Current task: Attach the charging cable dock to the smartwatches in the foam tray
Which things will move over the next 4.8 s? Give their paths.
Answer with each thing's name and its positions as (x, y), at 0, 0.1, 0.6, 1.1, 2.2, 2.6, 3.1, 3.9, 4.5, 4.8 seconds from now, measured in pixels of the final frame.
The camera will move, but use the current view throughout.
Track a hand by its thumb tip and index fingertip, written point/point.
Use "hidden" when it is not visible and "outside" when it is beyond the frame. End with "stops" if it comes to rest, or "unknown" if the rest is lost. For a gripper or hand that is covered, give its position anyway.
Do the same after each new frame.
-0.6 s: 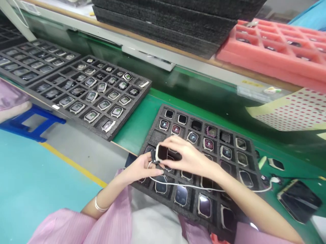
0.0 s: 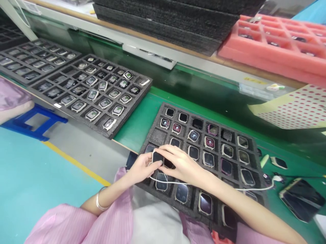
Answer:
black charging dock with white cable: (157, 160) (157, 161) (158, 162) (158, 163) (168, 162) (169, 162) (167, 171) (171, 170) stops
silver smartwatch: (158, 159) (158, 160) (159, 161) (159, 161) (161, 140) stops
silver smartwatch: (175, 143) (175, 143) (175, 143) (175, 143) (174, 142) (182, 145) (172, 171) stops
left hand: (164, 161)/(161, 162) (164, 162)/(163, 163) (164, 163)/(161, 164) (164, 164)/(161, 166) (177, 180)/(174, 168) (180, 178)/(176, 168) (179, 179)/(172, 178) (180, 172)/(173, 173) stops
right hand: (160, 164)/(153, 152) (160, 166)/(154, 152) (160, 167)/(156, 153) (160, 168)/(156, 154) (177, 144)/(174, 140) (180, 151)/(179, 141) (170, 180)/(168, 169) (173, 177)/(169, 162) stops

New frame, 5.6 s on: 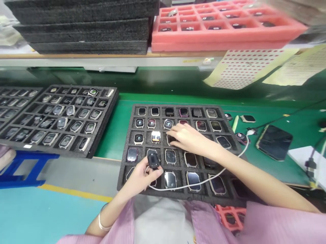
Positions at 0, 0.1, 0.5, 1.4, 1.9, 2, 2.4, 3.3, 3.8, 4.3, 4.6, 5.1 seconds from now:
black charging dock with white cable: (153, 159) (158, 162) (165, 167) (166, 166) (166, 165) (166, 165) (166, 165) (166, 167) (168, 164) (178, 158) (176, 161) (180, 167)
silver smartwatch: (171, 140) (172, 140) (168, 163) (167, 165) (167, 164) (167, 164) (167, 164) (166, 165) (171, 139) stops
silver smartwatch: (186, 140) (186, 140) (186, 140) (186, 140) (186, 140) (186, 140) (186, 140) (186, 140) (185, 138) (185, 137) (184, 156) (180, 164)
left hand: (162, 170)/(160, 165) (168, 171)/(165, 165) (177, 174)/(171, 165) (172, 165)/(167, 170) (172, 166)/(167, 170) (172, 166)/(167, 170) (172, 166)/(168, 170) (173, 167)/(169, 170) (180, 174)/(176, 166) (190, 169)/(184, 164) (192, 175)/(183, 166) (190, 170)/(186, 170)
right hand: (169, 143)/(166, 137) (174, 144)/(171, 139) (171, 169)/(164, 157) (168, 175)/(163, 159) (167, 174)/(163, 158) (167, 174)/(163, 158) (168, 173)/(163, 158) (167, 173)/(163, 160) (172, 144)/(170, 134) (184, 137)/(182, 134) (186, 162)/(184, 150) (180, 175)/(180, 164)

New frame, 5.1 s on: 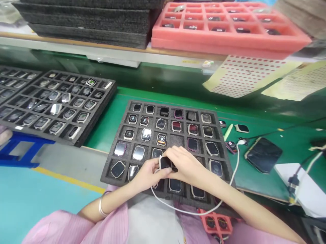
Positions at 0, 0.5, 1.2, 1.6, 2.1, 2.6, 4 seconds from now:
black charging dock with white cable: (164, 165) (164, 166) (164, 167) (164, 166) (166, 165) (174, 168) (176, 174)
silver smartwatch: (165, 163) (164, 164) (165, 165) (165, 165) (179, 140) (180, 146) (180, 146)
purple smartwatch: (193, 144) (193, 144) (193, 144) (193, 144) (194, 145) (194, 147) (177, 172)
left hand: (172, 169)/(169, 168) (171, 169)/(171, 167) (171, 169)/(170, 168) (171, 169)/(170, 167) (175, 176)/(172, 171) (184, 178)/(180, 172) (185, 175)/(180, 176)
right hand: (164, 172)/(165, 162) (164, 175)/(160, 157) (164, 173)/(162, 160) (164, 173)/(162, 160) (175, 149)/(176, 138) (193, 151)/(192, 143) (175, 182)/(173, 164)

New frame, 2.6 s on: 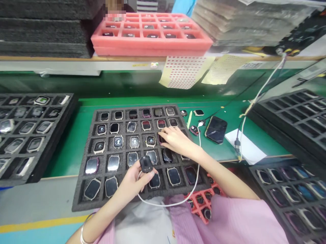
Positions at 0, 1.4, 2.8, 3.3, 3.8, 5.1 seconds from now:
black charging dock with white cable: (146, 164) (149, 169) hidden (161, 170) (158, 165) (159, 170)
purple smartwatch: (163, 138) (149, 167) (164, 139) stops
silver smartwatch: (177, 135) (177, 135) (181, 144) (186, 138) (159, 164) (160, 169)
right hand: (163, 142)/(161, 135) (149, 177)/(145, 161) (183, 147)/(177, 142) (181, 144)/(180, 136) (158, 170)/(154, 158) (159, 178)/(156, 162)

